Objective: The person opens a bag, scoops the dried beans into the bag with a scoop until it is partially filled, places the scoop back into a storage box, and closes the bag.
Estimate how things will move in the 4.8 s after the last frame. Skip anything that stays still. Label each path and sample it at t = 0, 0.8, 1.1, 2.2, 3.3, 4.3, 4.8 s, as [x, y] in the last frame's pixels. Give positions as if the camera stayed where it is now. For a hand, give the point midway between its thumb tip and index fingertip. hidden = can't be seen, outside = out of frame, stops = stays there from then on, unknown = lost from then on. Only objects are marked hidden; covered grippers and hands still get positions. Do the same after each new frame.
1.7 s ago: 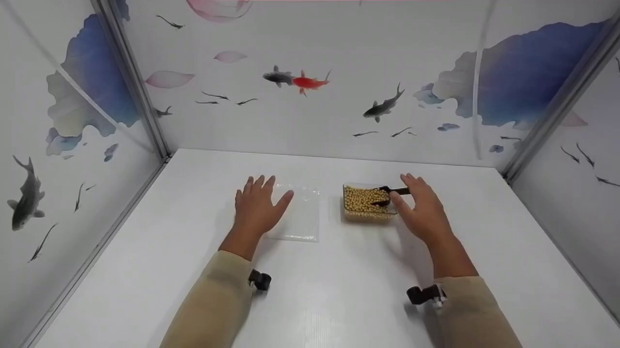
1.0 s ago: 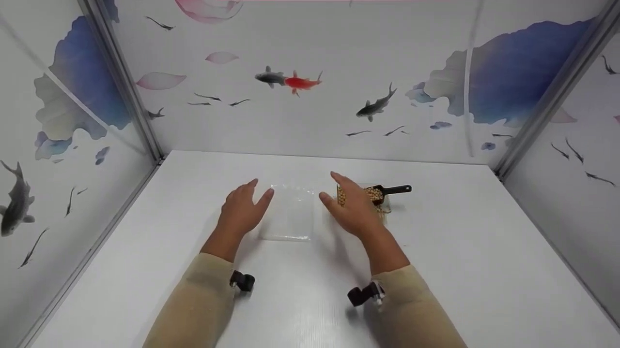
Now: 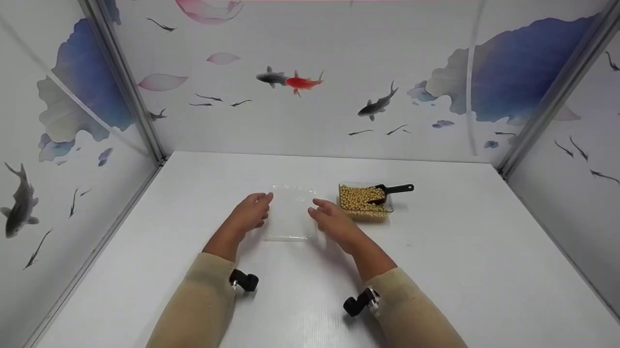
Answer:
clear plastic bag: [290, 213] [289, 204] [294, 201] [327, 192] [336, 204] [336, 206] [333, 209]
left hand: [273, 195] [273, 197] [278, 193] [308, 178] [334, 168] [334, 173] [338, 175]
right hand: [315, 206] [325, 197] [331, 193] [358, 184] [342, 172] [337, 178] [340, 180]

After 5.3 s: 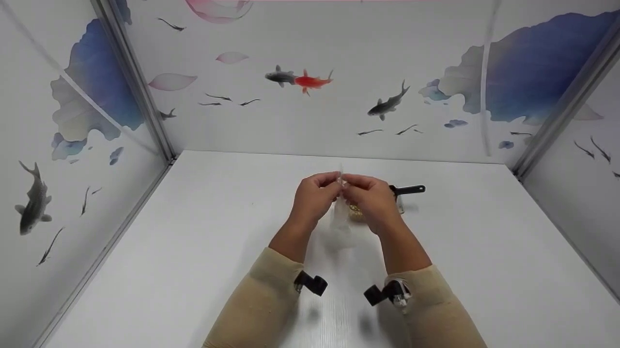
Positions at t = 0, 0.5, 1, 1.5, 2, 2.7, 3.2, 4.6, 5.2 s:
clear plastic bag: [341, 211] [341, 211] [341, 207] [341, 202] [341, 202] [346, 202] stops
left hand: [345, 179] [344, 180] [343, 179] [334, 177] [327, 176] [335, 177] [348, 179] [355, 186] [352, 186]
right hand: [346, 182] [348, 184] [355, 182] [367, 180] [375, 179] [373, 177] [374, 175] [372, 174] [392, 169]

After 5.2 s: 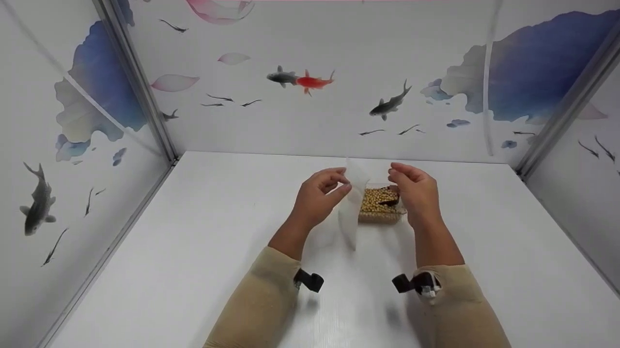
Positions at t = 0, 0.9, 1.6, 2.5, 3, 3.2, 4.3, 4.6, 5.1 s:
black plastic scoop: [391, 197] [393, 195] [392, 195] [392, 197] [389, 195] [389, 192] [390, 181] [389, 179] [382, 168]
left hand: [354, 186] [352, 185] [353, 186] [353, 185] [351, 184] [350, 183] [346, 180] stops
right hand: [394, 169] [409, 188] [404, 192] [405, 194] [407, 194] [408, 192] [409, 184] [408, 182] [402, 171]

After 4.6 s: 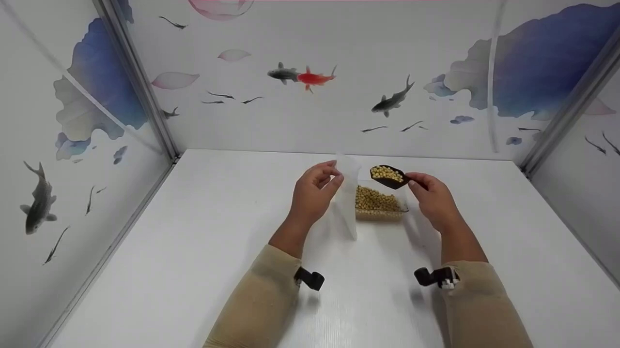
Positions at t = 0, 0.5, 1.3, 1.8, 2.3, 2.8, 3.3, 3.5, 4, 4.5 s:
clear plastic bag: [346, 195] [342, 195] [329, 196] stops
black plastic scoop: [391, 177] [384, 166] [360, 165] [361, 160] [364, 154] [389, 171] [397, 198] [396, 200] stops
left hand: [346, 178] [343, 176] [334, 170] [330, 168] stops
right hand: [410, 180] [405, 169] [381, 160] [381, 158] [386, 153] [410, 171] [415, 194] [413, 197] [407, 200] [405, 200]

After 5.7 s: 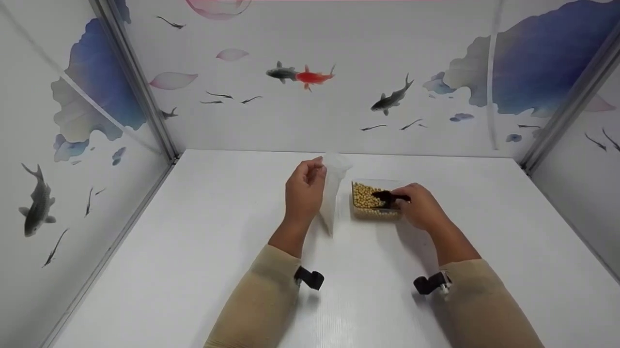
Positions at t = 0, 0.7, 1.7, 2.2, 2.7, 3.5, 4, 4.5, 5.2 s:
black plastic scoop: [387, 199] [386, 197] [389, 180] [383, 174] [368, 153] [362, 153] [370, 153] [396, 174] [392, 191]
right hand: [398, 197] [402, 196] [408, 184] [404, 178] [391, 155] [383, 151] [392, 153] [417, 174] [409, 189]

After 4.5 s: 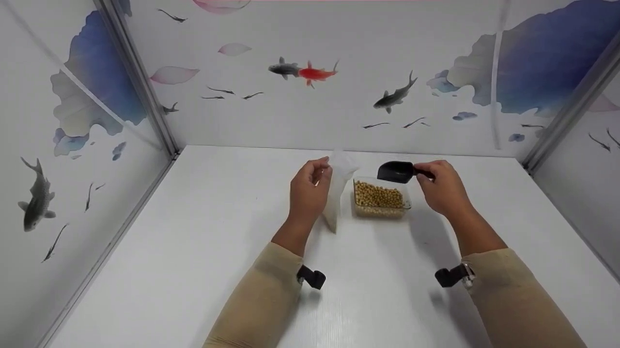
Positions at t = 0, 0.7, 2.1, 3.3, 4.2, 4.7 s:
black plastic scoop: [398, 172] [394, 189] [381, 194] [386, 191] [389, 175] [381, 161]
right hand: [419, 173] [412, 187] [393, 194] [406, 191] [409, 179] [404, 166]

